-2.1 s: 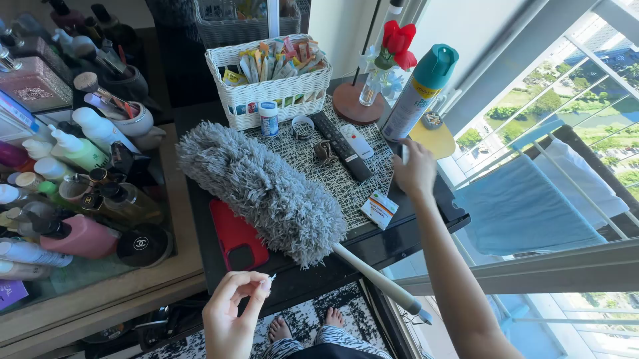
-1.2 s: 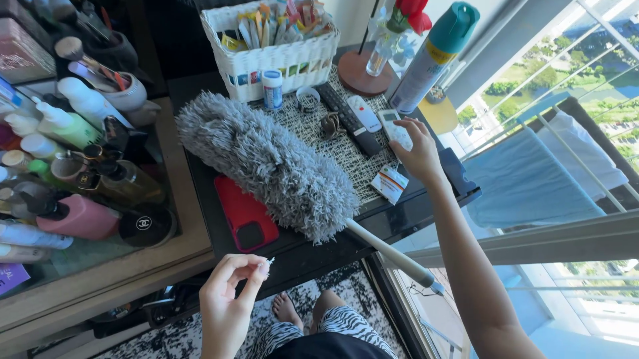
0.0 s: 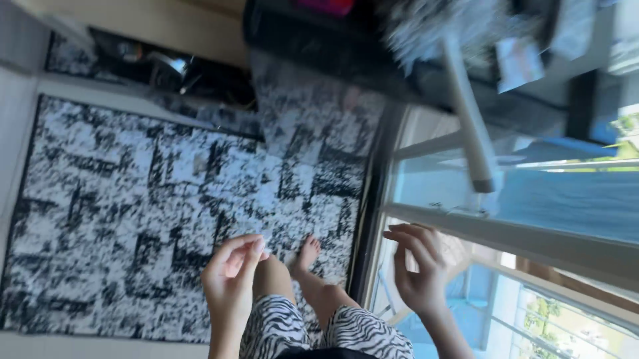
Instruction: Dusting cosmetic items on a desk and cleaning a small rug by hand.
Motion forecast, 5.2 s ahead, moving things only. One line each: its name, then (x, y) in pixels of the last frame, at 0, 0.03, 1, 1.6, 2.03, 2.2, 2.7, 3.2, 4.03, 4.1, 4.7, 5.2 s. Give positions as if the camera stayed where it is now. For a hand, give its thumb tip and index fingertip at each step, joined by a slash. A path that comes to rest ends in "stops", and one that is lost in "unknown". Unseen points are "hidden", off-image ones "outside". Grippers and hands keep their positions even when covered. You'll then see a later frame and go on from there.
small white scrap: (260, 245) (250, 253) (255, 218) (261, 216) (264, 214) (264, 214) hidden hidden hidden hidden hidden hidden
brown clump of hair and lint: hidden hidden hidden hidden hidden (284, 208) (274, 205) (266, 213) (266, 209) (266, 209) (266, 209) (274, 204)
left hand: (258, 246)/(258, 239) (249, 255)/(249, 248) (253, 220)/(254, 217) (263, 218)/(259, 206) (262, 217)/(249, 204) (263, 217)/(250, 204) (262, 217)/(250, 204) (263, 214)/(252, 200) stops
right hand: (402, 247)/(389, 236) (389, 252)/(378, 240) (288, 227)/(301, 212) (285, 220)/(291, 207) (283, 214)/(287, 201) (291, 194)/(302, 183) (282, 194)/(294, 182) (273, 203)/(285, 191) (272, 204)/(279, 192) (265, 202)/(273, 189) (273, 211)/(273, 199) (279, 208)/(278, 199)

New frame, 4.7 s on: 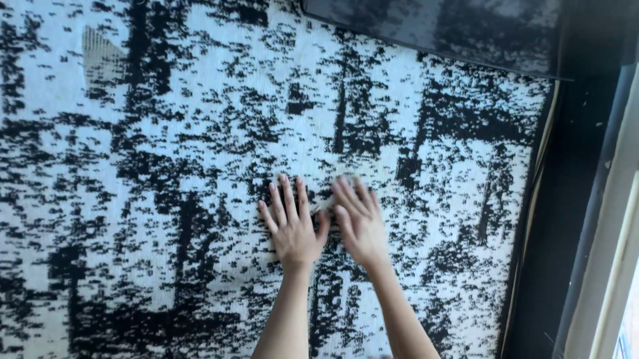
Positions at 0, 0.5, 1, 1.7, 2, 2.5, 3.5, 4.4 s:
brown clump of hair and lint: (329, 202) (347, 194) (351, 206) (343, 194) (339, 189) (333, 181) stops
left hand: (322, 212)/(296, 179) (320, 209)/(296, 178) (321, 211)/(298, 179) (331, 214)/(299, 179) (321, 210)/(297, 178) (316, 213)/(293, 181) (321, 205)/(294, 176) (324, 197)/(303, 178)
right hand: (342, 208)/(341, 183) (357, 202)/(351, 182) (363, 196)/(369, 172) (324, 213)/(326, 186) (343, 180)/(353, 153) (367, 140)/(384, 113) (333, 85)/(356, 48) (280, 174)/(244, 156)

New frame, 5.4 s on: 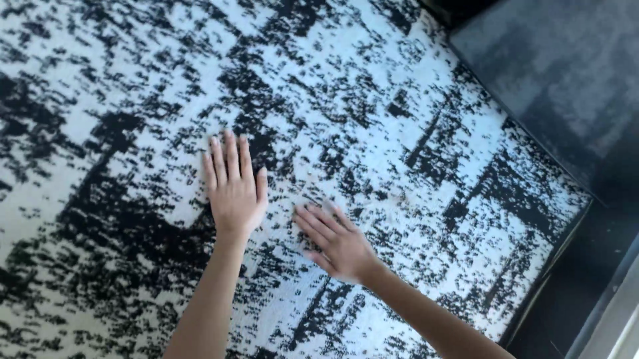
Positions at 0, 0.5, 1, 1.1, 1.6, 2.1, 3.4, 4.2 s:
left hand: (263, 169)/(239, 136) (350, 190)/(347, 153) (340, 203)/(327, 162) (351, 247)/(346, 203) (392, 234)/(394, 193) (408, 202)/(402, 148) (340, 194)/(351, 170) (345, 92)/(338, 59)
right hand: (303, 256)/(296, 217) (343, 270)/(347, 231) (361, 280)/(369, 246) (386, 268)/(401, 237) (408, 252)/(437, 228) (410, 251)/(439, 228) (414, 249)/(436, 226) (415, 250)/(438, 227)

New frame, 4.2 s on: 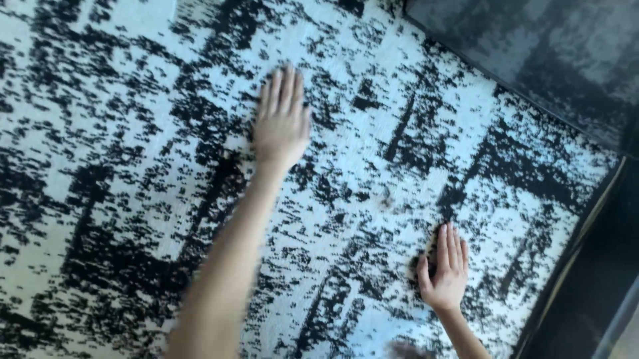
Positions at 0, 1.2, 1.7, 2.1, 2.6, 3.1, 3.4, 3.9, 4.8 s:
brown clump of hair and lint: (385, 201) (385, 201) (385, 201) hidden hidden hidden (375, 184) (359, 192) (359, 192)
left hand: (312, 105)/(298, 71) (334, 144)/(337, 110) (339, 211)/(356, 180) (411, 231)/(419, 198) (415, 171)/(414, 137) (390, 148)/(384, 116) (378, 233)/(387, 200) (313, 158)/(298, 124) (314, 200)/(306, 165)
right hand: (424, 257)/(447, 229) (423, 263)/(445, 234) (422, 263)/(444, 233) (421, 261)/(443, 232) (421, 262)/(441, 233) (421, 263)/(444, 233) (414, 260)/(438, 228) (387, 300)/(411, 266) (419, 248)/(466, 231)

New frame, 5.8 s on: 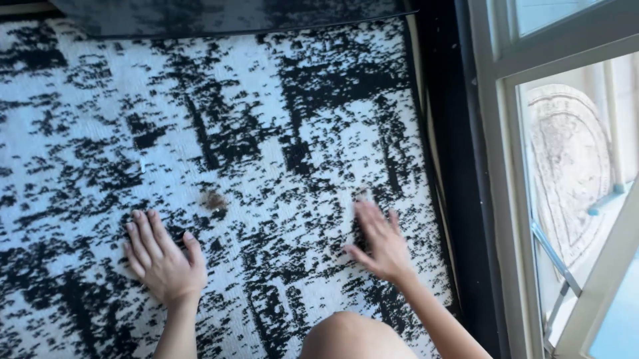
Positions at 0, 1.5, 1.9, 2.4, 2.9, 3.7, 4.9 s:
right hand: (344, 246)/(358, 202) (337, 208)/(367, 171) (330, 203)/(355, 162) (298, 201)/(320, 160) (261, 216)/(271, 169) (227, 197)/(233, 139) (246, 245)/(238, 203)

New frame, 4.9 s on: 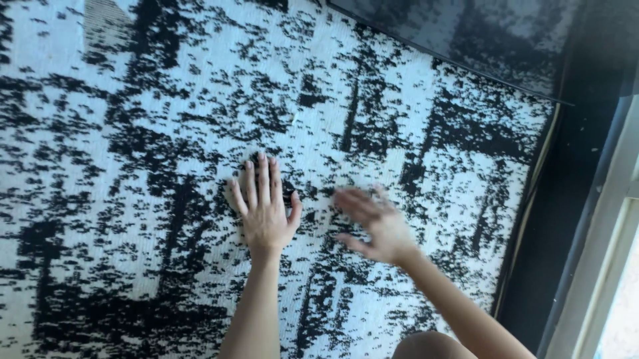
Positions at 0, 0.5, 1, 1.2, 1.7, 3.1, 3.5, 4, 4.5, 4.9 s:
small white scrap: (295, 119) (295, 119) (295, 119) (295, 119) (295, 119) (295, 119) (295, 119) (283, 104) (262, 162) hidden
brown clump of hair and lint: hidden (363, 192) (353, 196) (353, 196) (353, 196) (356, 171) (352, 155) (280, 106) (255, 173) (203, 230)
left hand: (293, 193)/(270, 159) (286, 194)/(254, 163) (289, 205)/(263, 178) (301, 231)/(278, 201) (291, 211)/(261, 182) (287, 208)/(260, 181) (287, 208)/(259, 181) (288, 207)/(262, 179) (234, 206)/(216, 179) (134, 277)/(164, 235)
right hand: (339, 232)/(340, 193) (325, 234)/(320, 195) (325, 254)/(325, 207) (357, 252)/(361, 211) (371, 241)/(387, 203) (374, 178)/(377, 160) (366, 151)/(356, 151) (300, 103)/(286, 97) (277, 149)/(267, 142) (240, 218)/(217, 215)

